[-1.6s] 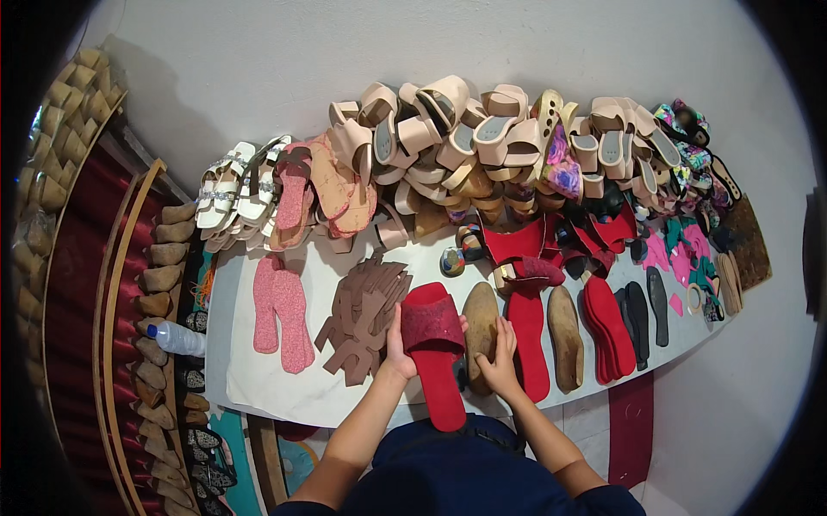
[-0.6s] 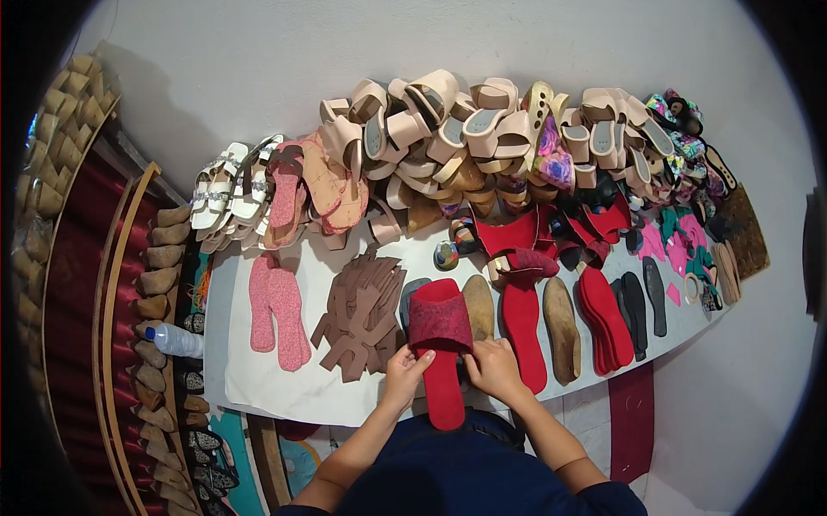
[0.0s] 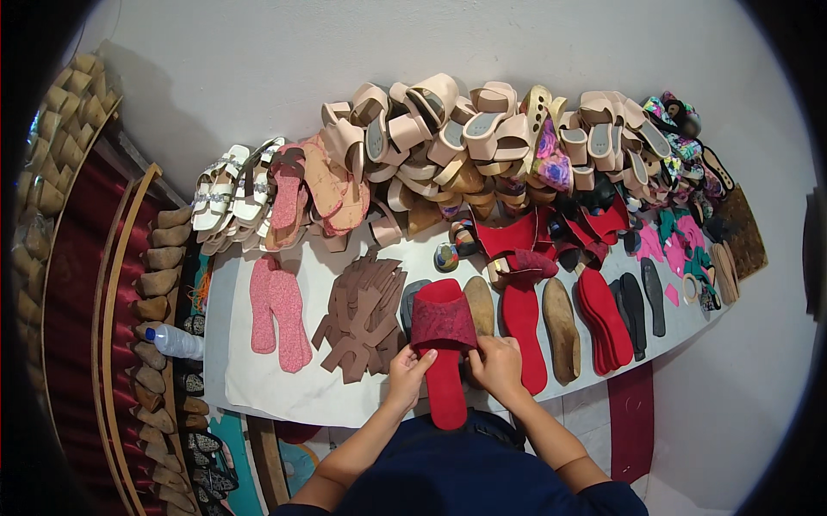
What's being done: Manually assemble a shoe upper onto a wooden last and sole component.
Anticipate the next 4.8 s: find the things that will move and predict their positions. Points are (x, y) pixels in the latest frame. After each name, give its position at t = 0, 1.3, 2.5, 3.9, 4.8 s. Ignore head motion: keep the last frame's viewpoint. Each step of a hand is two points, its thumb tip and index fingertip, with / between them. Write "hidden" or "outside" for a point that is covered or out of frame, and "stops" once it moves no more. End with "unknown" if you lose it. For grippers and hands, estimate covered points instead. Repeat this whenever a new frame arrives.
red slide sandal with maroon strap: (445, 351) (453, 356) (459, 354) (455, 340) (417, 340)
left hand: (434, 353)/(432, 340) (444, 353)/(443, 343) (452, 351)/(453, 342) (450, 345)/(446, 332) (428, 350)/(441, 331)
right hand: (472, 351)/(478, 348) (463, 355)/(464, 353) (487, 298)/(485, 324) (469, 288)/(483, 306) (449, 262)/(447, 297)

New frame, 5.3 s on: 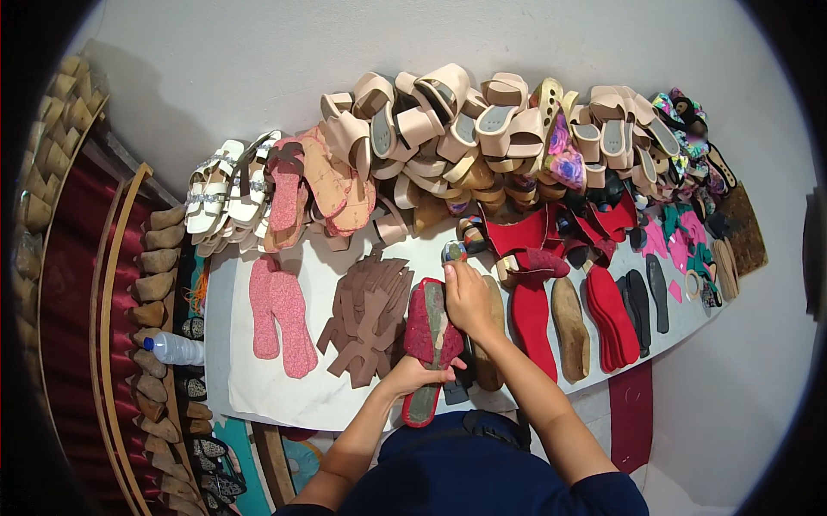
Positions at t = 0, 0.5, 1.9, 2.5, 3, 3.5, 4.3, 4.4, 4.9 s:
red slide sandal with maroon strap: (429, 351) (387, 334) (383, 341) (393, 341) (389, 344) (408, 331) (424, 331) (424, 331) (432, 332)
dark grey flat sole: (435, 323) (435, 323) (435, 333) (458, 305) (464, 297) hidden hidden hidden hidden
dark grey flat sole: hidden hidden hidden (427, 314) (434, 334) (455, 324) (448, 332) (449, 332) (457, 335)
left hand: (453, 375)/(457, 353) (386, 348)/(415, 333) (347, 328)/(401, 325) (354, 331)/(412, 328) (351, 333)/(407, 331) (374, 317)/(426, 313) (460, 351)/(466, 341) (466, 359)/(467, 347) (462, 364)/(472, 352)
right hand: (450, 270)/(449, 270) (441, 302)/(454, 283) (445, 310)/(451, 296) (432, 325)/(442, 289) (433, 317)/(435, 297) (465, 269)/(457, 262) (460, 275)/(460, 263) (460, 276)/(460, 264) (461, 262)/(459, 255)

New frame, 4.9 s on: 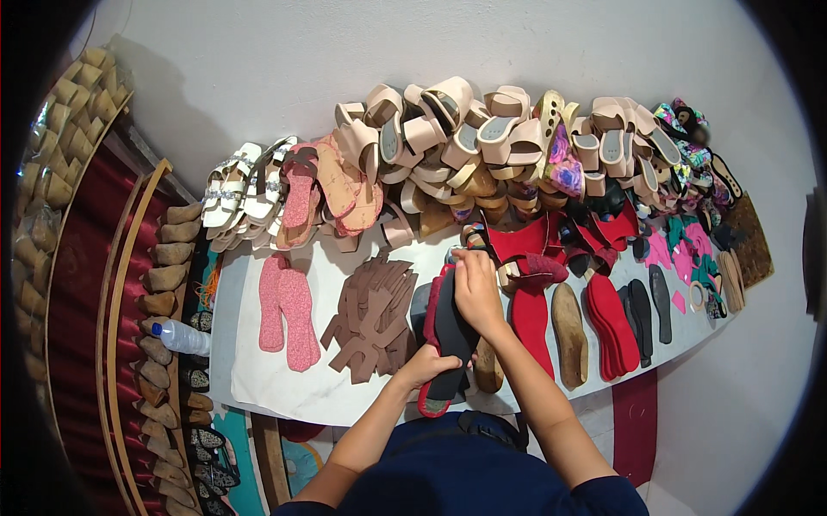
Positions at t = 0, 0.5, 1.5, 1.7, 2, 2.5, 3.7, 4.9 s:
red slide sandal with maroon strap: (430, 329) (442, 333) (442, 334) (445, 336) (452, 330) (455, 329) (455, 337) (469, 336)
dark grey flat sole: (454, 333) (467, 331) (464, 340) (465, 339) (471, 330) (474, 329) hidden hidden
left hand: (459, 362)/(469, 352) (468, 366)/(476, 356) (469, 369)/(475, 350) (455, 377)/(473, 351) (455, 374)/(470, 351) (459, 370)/(473, 344) (412, 309)/(471, 319) (472, 358)/(483, 343)
right hand: (460, 263)/(459, 256) (467, 233)/(467, 263) (450, 256)/(455, 273) (461, 251)/(460, 278) (481, 236)/(469, 276) (501, 237)/(477, 270) (473, 271)/(465, 272) (482, 272)/(480, 267)

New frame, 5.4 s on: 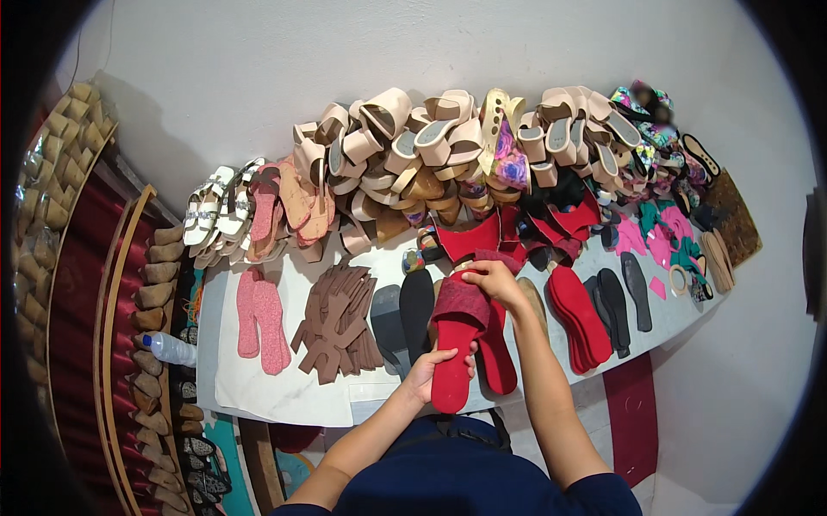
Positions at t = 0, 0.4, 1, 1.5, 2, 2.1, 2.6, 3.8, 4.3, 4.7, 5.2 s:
red slide sandal with maroon strap: (457, 335) (414, 328) (361, 343) (334, 381) (363, 398) (370, 393) (381, 338) (392, 353) stops
multicolored heel block: (413, 262) (413, 262) (405, 250) (386, 390) (385, 399) (384, 401) (382, 410) hidden hidden hidden hidden
left hand: (456, 350)/(473, 344) (415, 352)/(426, 341) (367, 366)/(376, 354) (342, 402)/(347, 387) (365, 419)/(376, 404) (372, 414)/(386, 400) (380, 375)/(390, 365) (388, 392)/(381, 390) (386, 392)/(377, 394) (390, 402)/(380, 393) (384, 407)/(382, 398)
right hand: (462, 278)/(461, 271) (427, 246)/(424, 250) (407, 263)/(411, 240) (389, 402)/(391, 363) (389, 342)/(379, 352) (380, 328)/(368, 340) (381, 282)/(381, 279) (397, 302)/(394, 300) (396, 305)/(400, 302) (394, 308)/(403, 300) (402, 375)/(407, 370)

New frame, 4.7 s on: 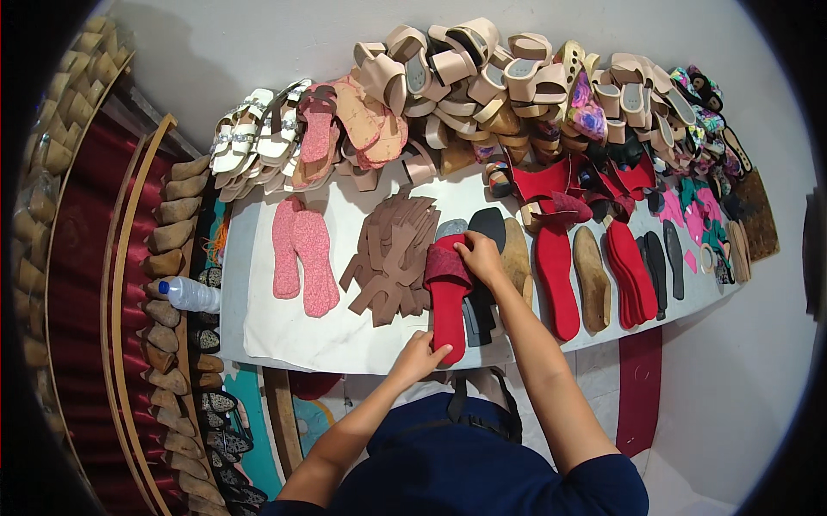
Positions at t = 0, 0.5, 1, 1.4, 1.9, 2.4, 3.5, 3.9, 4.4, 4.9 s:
red slide sandal with maroon strap: (448, 295) (447, 296) (449, 297) (448, 297) (448, 297) (451, 297) (442, 293) (376, 295) (291, 419) (207, 507)
left hand: (449, 345)/(435, 336) (440, 352)/(435, 342) (440, 352)/(436, 345) (439, 352)/(433, 345) (442, 354)/(434, 348) (447, 353)/(438, 340) (434, 357)/(414, 331) (397, 358)/(371, 348) (347, 456)/(318, 454) outside
right hand: (457, 244)/(464, 237) (467, 316)/(469, 311) (458, 353)/(464, 335) (453, 354)/(465, 324) (454, 355)/(463, 327) (452, 352)/(462, 323) (463, 231)/(456, 229) (366, 227)/(368, 217) (241, 376)/(235, 368) (155, 464)/(152, 464)

